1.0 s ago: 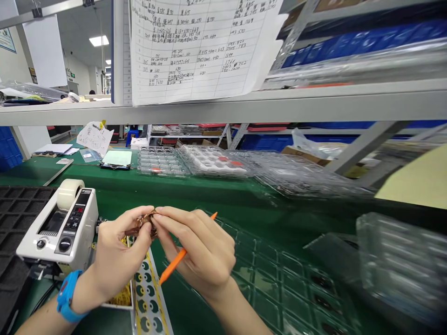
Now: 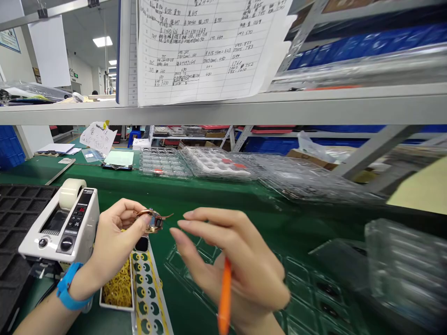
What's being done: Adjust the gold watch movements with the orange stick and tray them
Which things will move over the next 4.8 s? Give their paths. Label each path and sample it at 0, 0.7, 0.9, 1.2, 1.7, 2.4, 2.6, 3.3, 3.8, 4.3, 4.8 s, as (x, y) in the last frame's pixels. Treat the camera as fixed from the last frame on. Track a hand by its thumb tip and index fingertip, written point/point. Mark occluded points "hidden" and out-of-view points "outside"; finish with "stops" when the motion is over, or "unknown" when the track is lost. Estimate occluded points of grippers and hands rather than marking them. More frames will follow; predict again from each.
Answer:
orange stick: (226, 290) (192, 267) (191, 265) (187, 257) (182, 254) (195, 271) (194, 254) (190, 236) (193, 234) (195, 231) (198, 228)
gold watch case: (149, 221) (149, 230) (148, 229) (148, 223) (144, 223) (140, 229) (142, 229) (153, 225) (155, 228) (156, 230) (158, 233)
left hand: (154, 219)/(147, 217) (151, 229)/(162, 218) (149, 230)/(163, 221) (149, 226)/(158, 216) (149, 222)/(147, 223) (154, 239)/(146, 233) (157, 234)/(149, 229) (146, 224)/(160, 213) (39, 283)/(61, 295) (61, 273)/(61, 293) (150, 235)/(137, 264)
right hand: (173, 222)/(172, 226) (161, 227)/(155, 228) (161, 226)/(155, 226) (161, 220)/(157, 223) (157, 220)/(150, 222) (160, 233)/(158, 251) (159, 225)/(172, 253) (153, 216)/(160, 242) unknown

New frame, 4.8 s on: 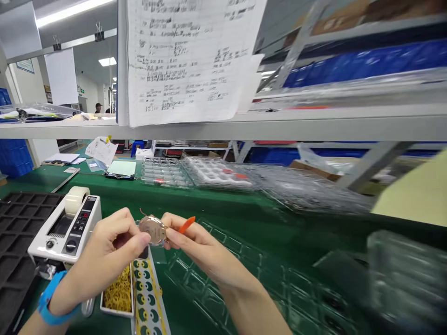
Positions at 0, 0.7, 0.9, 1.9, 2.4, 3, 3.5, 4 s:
orange stick: (184, 227) (185, 230) (184, 230) (181, 232) (149, 214) (136, 207) (191, 212) (199, 240)
gold watch case: (152, 231) (154, 237) (154, 236) (149, 240) hidden hidden (160, 215) (160, 215)
gold watch case: hidden hidden hidden hidden (14, 245) (46, 237) (46, 193) (132, 195)
left hand: (144, 232)/(134, 255) (150, 233)/(136, 251) (150, 232)/(137, 250) (166, 254)/(173, 228) (106, 264)/(102, 219) (54, 226)/(54, 221) (52, 189)/(55, 185) (132, 195)/(136, 180)
right hand: (164, 227)/(171, 247) (163, 229)/(170, 249) (163, 227)/(170, 248) (159, 233)/(149, 246) unknown

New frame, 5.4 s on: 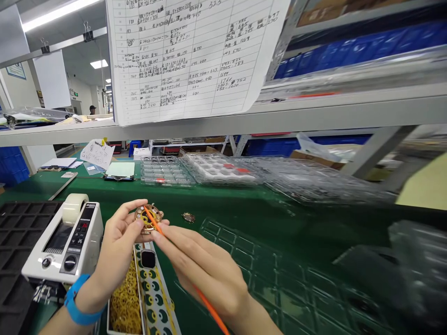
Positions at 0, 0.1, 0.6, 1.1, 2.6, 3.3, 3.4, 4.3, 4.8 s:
orange stick: (183, 268) (181, 269) (281, 271) (183, 252) (341, 298) (366, 334) (357, 332) (213, 231) (204, 232)
gold watch case: (148, 218) (146, 218) (146, 229) (157, 226) (135, 211) (161, 225) (161, 227) (164, 225) (166, 226)
small dark watch module: hidden hidden hidden hidden hidden (360, 307) (360, 308) (164, 228) (162, 228)
left hand: (148, 214)/(149, 202) (146, 214)/(148, 204) (159, 229)/(152, 221) (161, 236)/(166, 217) (135, 215)/(131, 193) (163, 227)/(158, 209) (164, 228)/(160, 209) (160, 231)/(171, 210) (163, 236)/(172, 215)
right hand: (172, 248)/(150, 238) (171, 250)/(149, 239) (229, 239)/(195, 241) (168, 229)/(163, 230) (315, 293)/(319, 288) (353, 327)/(353, 320) (340, 316)/(348, 315) (173, 225)/(172, 236) (173, 225)/(172, 236)

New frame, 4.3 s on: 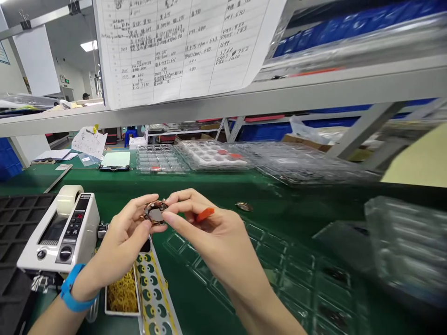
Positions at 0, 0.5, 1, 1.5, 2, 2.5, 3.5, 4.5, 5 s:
orange stick: (205, 215) (196, 217) (176, 218) (177, 257) (189, 264) (189, 266) (198, 263) (201, 232) hidden
gold watch case: (155, 213) (155, 214) (147, 211) (140, 214) (149, 224) (148, 228) (141, 229) (154, 231) hidden
small dark watch module: (156, 215) (155, 216) (145, 208) hidden hidden hidden hidden hidden hidden
left hand: (152, 219)/(164, 197) (156, 223)/(165, 202) (153, 212)/(150, 203) (142, 216)/(144, 218) (155, 225)/(153, 213) (151, 227)/(160, 215) (155, 227)/(147, 225) (147, 223)/(159, 213) (44, 301)/(69, 302)
right hand: (165, 212)/(165, 223) (165, 212)/(164, 222) (158, 210)/(156, 209) (157, 225)/(148, 224) (161, 222)/(154, 222) (161, 228)/(151, 225) (163, 222)/(157, 231) (153, 221)/(162, 245) unknown

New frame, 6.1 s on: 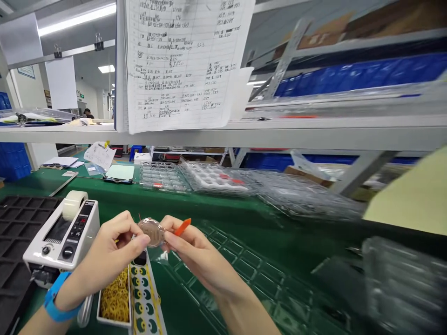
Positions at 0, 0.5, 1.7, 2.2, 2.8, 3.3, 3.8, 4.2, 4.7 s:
orange stick: (181, 229) (178, 228) (168, 231) (137, 216) (122, 210) (164, 210) (181, 228) (211, 259) (199, 257)
gold watch case: (151, 233) (145, 227) (128, 243) (118, 229) (114, 224) (170, 219) stops
gold watch case: hidden hidden hidden (29, 219) (61, 213) (54, 185) (130, 214) (137, 215) (138, 215)
left hand: (147, 234)/(140, 252) (144, 232)/(136, 247) (154, 253)/(157, 234) (95, 265)/(98, 235) (66, 208)/(65, 205) (61, 178)/(61, 176) (129, 212)/(135, 199) (134, 213)/(139, 202) (133, 213)/(141, 201)
right hand: (164, 230)/(164, 247) (165, 229)/(167, 248) (153, 236)/(154, 251) unknown

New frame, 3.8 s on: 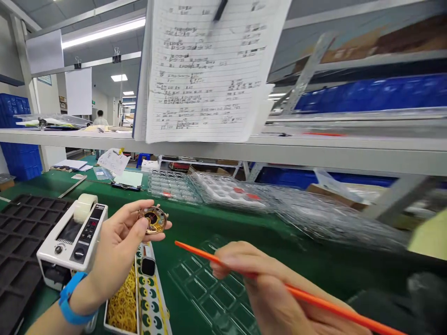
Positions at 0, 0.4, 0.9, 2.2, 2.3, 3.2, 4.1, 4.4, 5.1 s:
orange stick: (199, 239) (235, 272) (221, 270) (239, 273) (255, 267) (212, 274) (260, 296) (190, 275) (205, 248)
gold watch case: (154, 220) (157, 221) (158, 221) (158, 228) (159, 230) (152, 219) (146, 229) (158, 236) (147, 218)
yellow ring-shaped adhesive liner: (155, 220) (156, 222) (156, 222) (156, 228) (157, 231) (151, 220) (156, 233) (158, 237) (165, 242)
left hand: (149, 218)/(155, 206) (152, 219)/(157, 209) (150, 219)/(159, 208) (168, 233)/(163, 215) (168, 236)/(164, 218) (149, 220)/(152, 208) (158, 227)/(152, 223) (164, 240)/(169, 230) (150, 228)/(152, 207)

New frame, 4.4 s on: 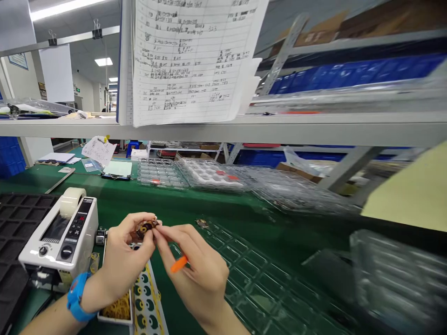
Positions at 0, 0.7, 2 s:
orange stick: (179, 265) (192, 235) outside
gold watch case: (145, 229) (133, 210) (129, 204)
yellow ring-shaped adhesive liner: (145, 228) (153, 233) hidden
left hand: (152, 230)/(157, 220) (138, 219)/(139, 198) (136, 217)/(133, 192)
right hand: (158, 232)/(151, 232) (155, 231)/(159, 242) outside

